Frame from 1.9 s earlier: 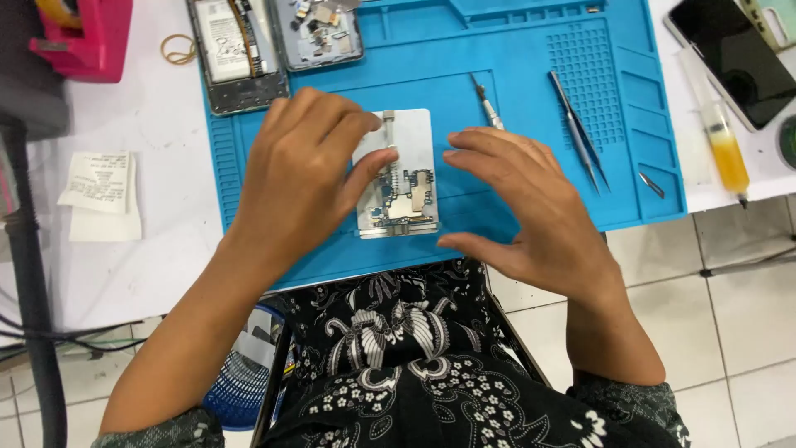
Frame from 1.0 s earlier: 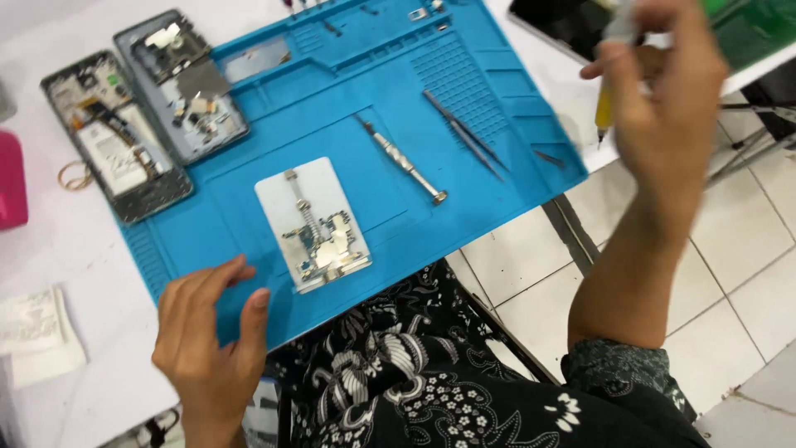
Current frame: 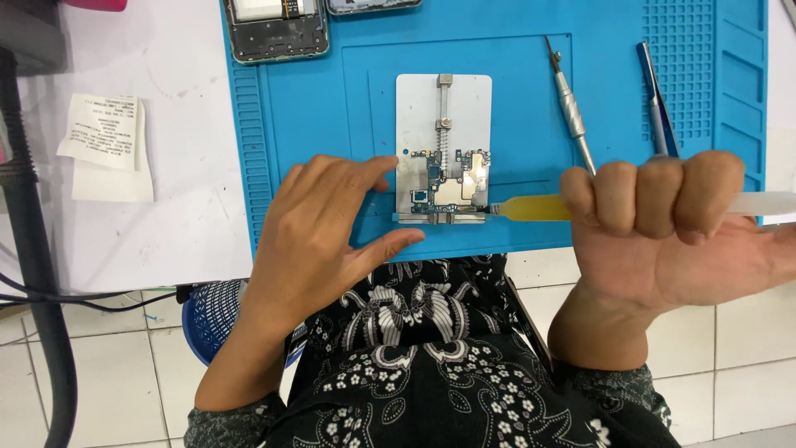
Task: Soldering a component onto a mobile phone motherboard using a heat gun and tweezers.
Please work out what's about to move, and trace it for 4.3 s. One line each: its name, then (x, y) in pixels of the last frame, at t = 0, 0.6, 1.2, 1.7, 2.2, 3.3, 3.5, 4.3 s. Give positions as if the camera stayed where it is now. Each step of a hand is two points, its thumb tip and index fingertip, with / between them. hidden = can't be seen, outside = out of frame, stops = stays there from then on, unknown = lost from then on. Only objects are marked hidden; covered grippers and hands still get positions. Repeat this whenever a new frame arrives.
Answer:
right hand: outside/(694, 224) outside/(689, 229) outside/(688, 231) outside/(689, 232) outside/(697, 234) outside/(710, 234) stops

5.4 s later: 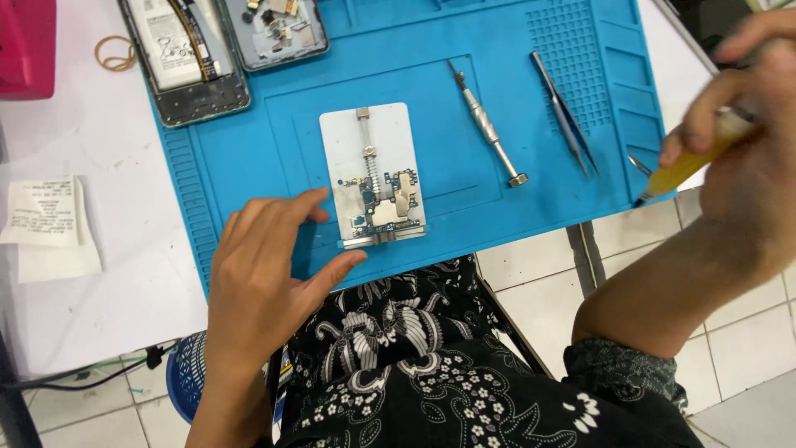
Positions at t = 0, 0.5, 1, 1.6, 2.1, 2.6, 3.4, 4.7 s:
syringe of yellow flux: (731, 127) (576, 38) (570, 69) stops
dark metal tweezers: (563, 115) (563, 115) (560, 109) (543, 166) (529, 175) (519, 181) (504, 174) (517, 140)
left hand: (365, 255)/(327, 200) (363, 259)/(327, 200) (360, 255)/(324, 200) (348, 255)/(317, 200) (349, 250)/(316, 197) (235, 257)/(266, 230) unknown
right hand: (724, 36)/(715, 48) (584, 60)/outside (573, 131)/(590, 133) (498, 205)/(513, 176) (490, 191)/(517, 167) (483, 195)/(507, 172) (468, 180)/(483, 162) (508, 148)/(507, 136)

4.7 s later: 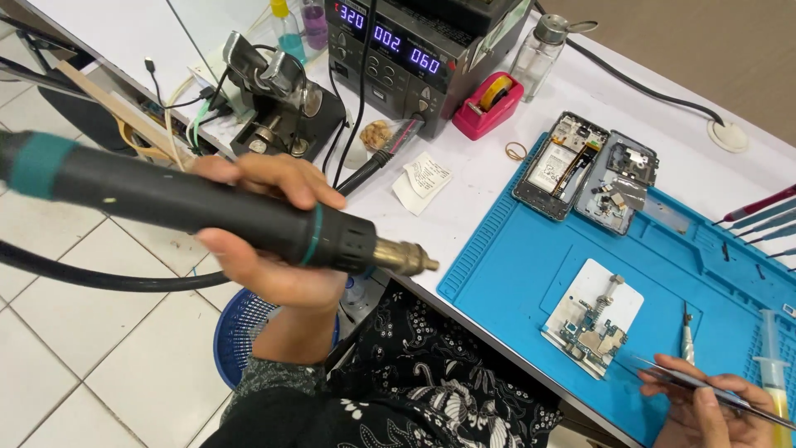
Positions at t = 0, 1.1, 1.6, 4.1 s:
dark metal tweezers: (711, 389) (696, 402) (719, 413) (708, 406)
black and teal heat gun: (199, 208) (471, 313) (523, 359) hidden
left hand: (213, 234)/(242, 177) (485, 355)/(498, 311) (534, 352)/(514, 358) unknown
right hand: (702, 387)/(708, 380) (717, 414)/(710, 395) (734, 422)/(724, 403) (724, 415)/(712, 396)

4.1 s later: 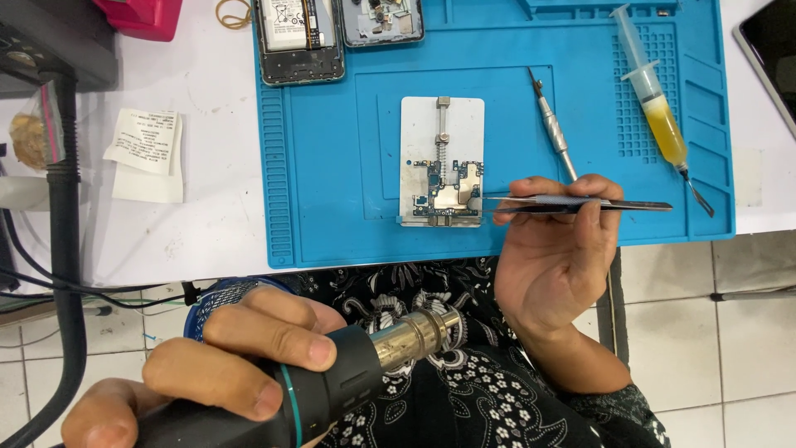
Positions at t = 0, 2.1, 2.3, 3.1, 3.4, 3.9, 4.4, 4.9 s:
dark metal tweezers: (577, 204) (577, 214) (582, 211) (593, 202) (634, 199) (634, 197) (639, 195) (613, 201)
black and teal heat gun: hidden hidden hidden (245, 374) (267, 261) (304, 187) (331, 188) (317, 168)
right hand: (594, 206)/(578, 189) (590, 217)/(574, 199) (597, 214)/(583, 196) (608, 203)/(596, 188) (627, 200)/(624, 185) (627, 198)/(627, 182) (628, 193)/(626, 177) (581, 201)/(578, 191)

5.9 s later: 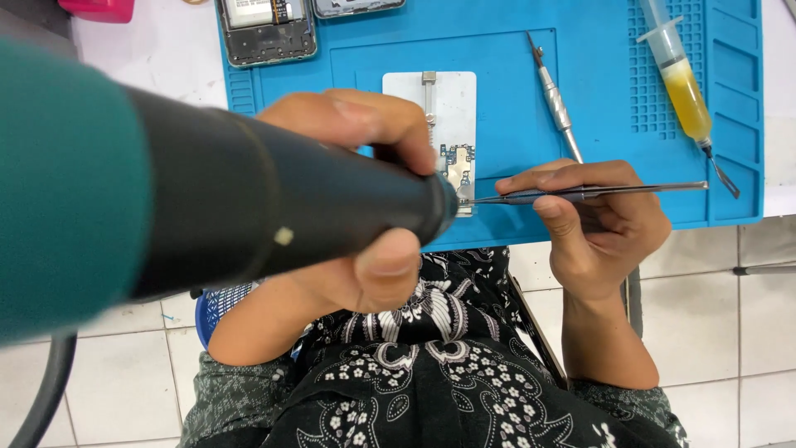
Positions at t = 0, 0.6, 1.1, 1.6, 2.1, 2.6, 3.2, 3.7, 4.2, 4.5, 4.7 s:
black and teal heat gun: (280, 199) (271, 194) (265, 208) (293, 212) (264, 190) (251, 179) (249, 183) (244, 180) (235, 189) (246, 188) (246, 191)
left hand: (412, 235)/(365, 117) (402, 231)/(368, 112) (405, 239)/(361, 122) (419, 245)/(376, 125) (398, 225)/(353, 114) (384, 226)/(352, 111) (384, 229)/(346, 107) (378, 220)/(339, 109) (375, 233)/(334, 114) (380, 230)/(349, 109) (378, 229)/(342, 111)

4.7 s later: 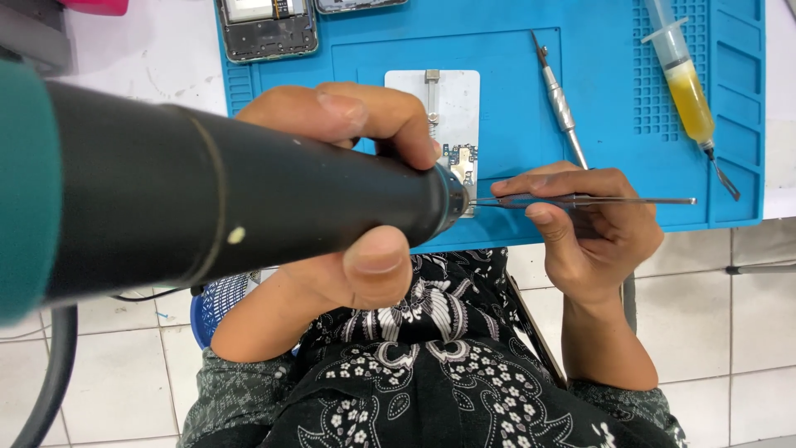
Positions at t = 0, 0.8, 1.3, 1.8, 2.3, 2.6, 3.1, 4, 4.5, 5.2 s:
black and teal heat gun: (255, 197) (268, 194) (253, 197) (285, 201) (264, 201) (276, 198) (284, 196) (279, 189) stops
left hand: (391, 236)/(355, 113) (403, 232)/(360, 114) (393, 234)/(348, 116) (414, 233)/(374, 118) (404, 231)/(358, 108) (412, 235)/(372, 116) (418, 235)/(380, 113) (416, 229)/(377, 107) (413, 229)/(374, 109) (409, 229)/(369, 112)

